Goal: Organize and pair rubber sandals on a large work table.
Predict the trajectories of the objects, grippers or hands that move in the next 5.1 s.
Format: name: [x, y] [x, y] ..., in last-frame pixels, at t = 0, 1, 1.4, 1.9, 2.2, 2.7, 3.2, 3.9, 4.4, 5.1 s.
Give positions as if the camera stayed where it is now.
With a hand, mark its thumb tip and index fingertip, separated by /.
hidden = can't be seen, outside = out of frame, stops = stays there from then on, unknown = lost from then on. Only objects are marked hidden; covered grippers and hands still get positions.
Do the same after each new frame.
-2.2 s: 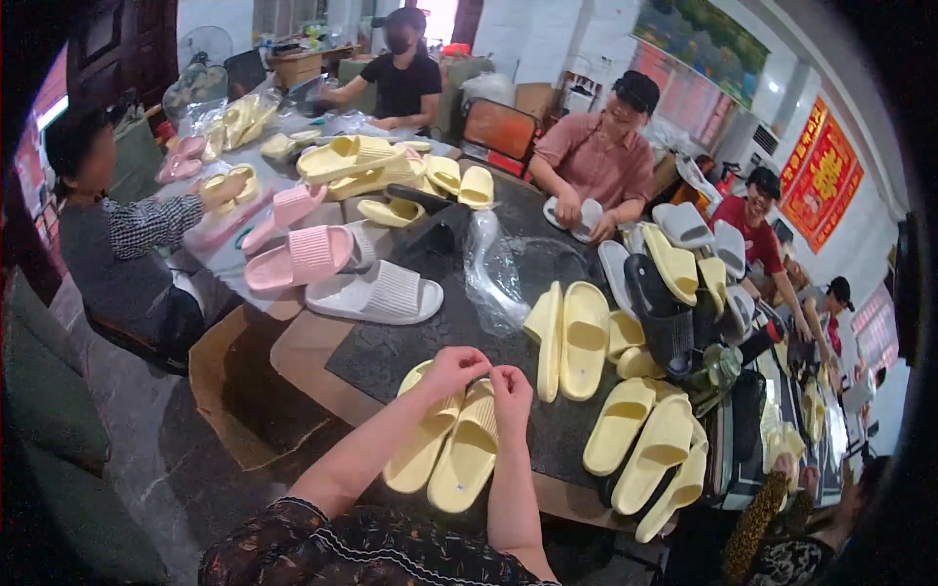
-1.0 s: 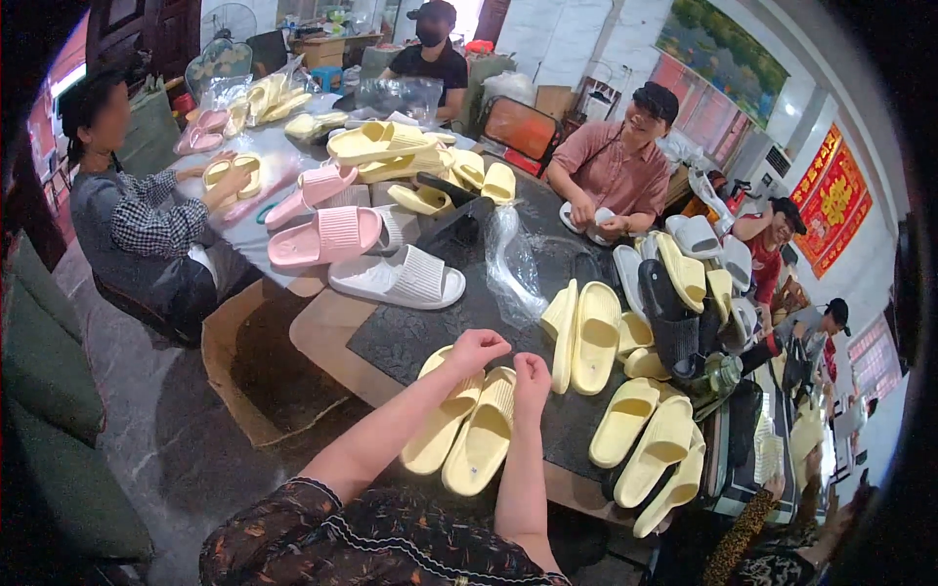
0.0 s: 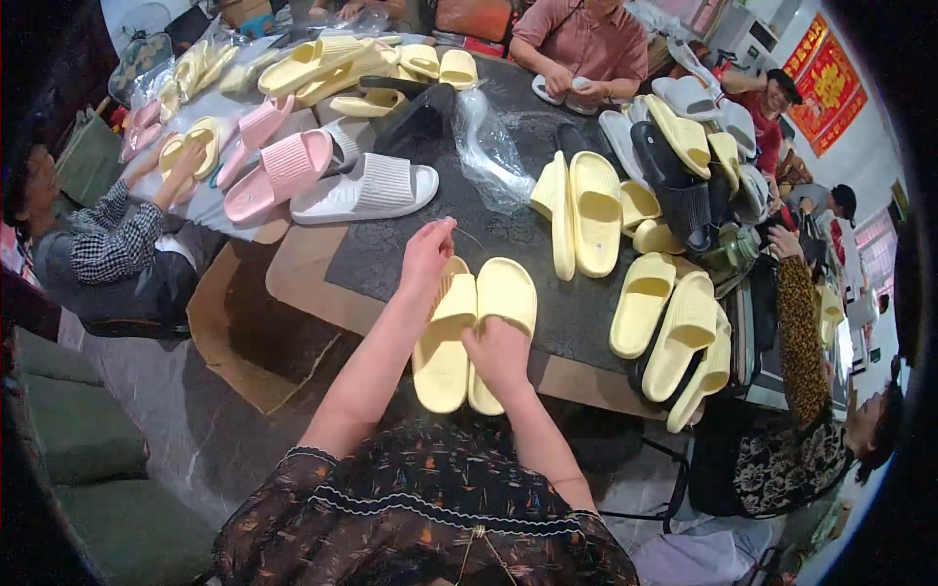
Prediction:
pale yellow rubber sandal: [446, 337] [497, 350] [659, 306] [699, 278] stops
pale yellow rubber sandal: [504, 319] [566, 343] [721, 330] [729, 333] stops
pink rubber sandal: [278, 174] [288, 161] [331, 146] [511, 287] [527, 290] [527, 296] [521, 327] [517, 339] stops
pink rubber sandal: [254, 138] [260, 135] [277, 147] [479, 316] [479, 315] [448, 317] [441, 323] [452, 336] stops
thin clear plastic string: [471, 237] hidden hidden hidden hidden hidden hidden [501, 242] [512, 245] [522, 253]
left hand: [449, 223]/[453, 228] [269, 153]/[260, 136] [307, 147]/[294, 101] [522, 313]/[516, 234] [465, 273]/[467, 231] [440, 290]/[464, 265] [445, 303]/[461, 271] [490, 273]/[486, 254] [501, 251]/[504, 246] [504, 267]/[503, 260]
right hand: [467, 329]/[484, 336] [528, 366]/[543, 370] [688, 321]/[695, 333] [680, 293]/[694, 287] [530, 326]/[566, 285] [540, 321]/[555, 299] [542, 307]/[551, 303] [520, 246]/[520, 247] [520, 248]/[520, 247] [540, 248]/[538, 252]

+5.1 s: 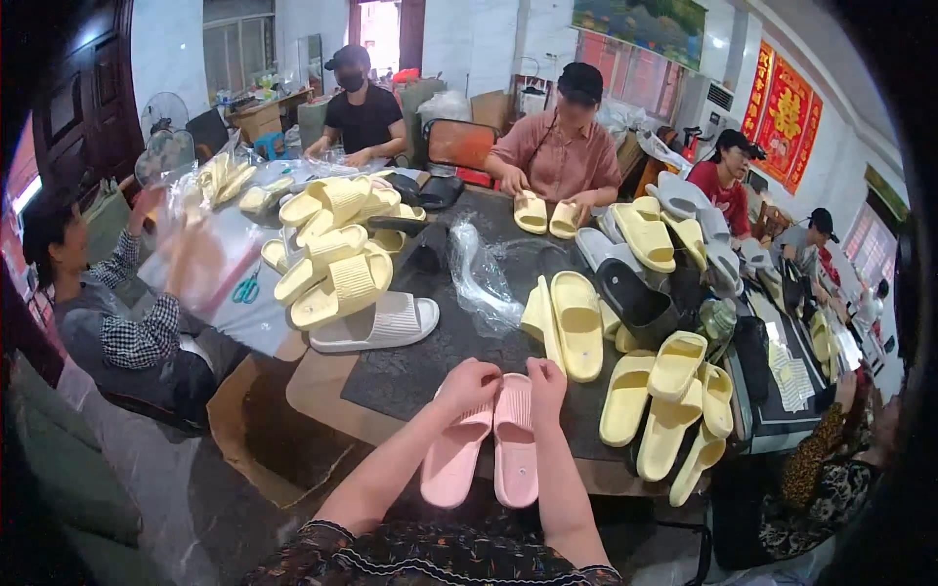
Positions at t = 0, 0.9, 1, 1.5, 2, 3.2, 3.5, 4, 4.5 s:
thin clear plastic string: [514, 369] [510, 365] [499, 364] stops
left hand: [500, 382]/[498, 377] [502, 368]/[502, 363] [495, 366]/[493, 361] [488, 363]/[486, 360] [497, 371]/[496, 369] [493, 365]/[492, 364] [490, 368]/[489, 367] [493, 370]/[492, 369] [496, 372]/[496, 373]
right hand: [530, 363]/[529, 366] [510, 373]/[510, 368] [503, 372]/[504, 367] [505, 372]/[505, 370] [506, 372]/[507, 370] [510, 369]/[511, 367] [508, 372]/[509, 369] stops

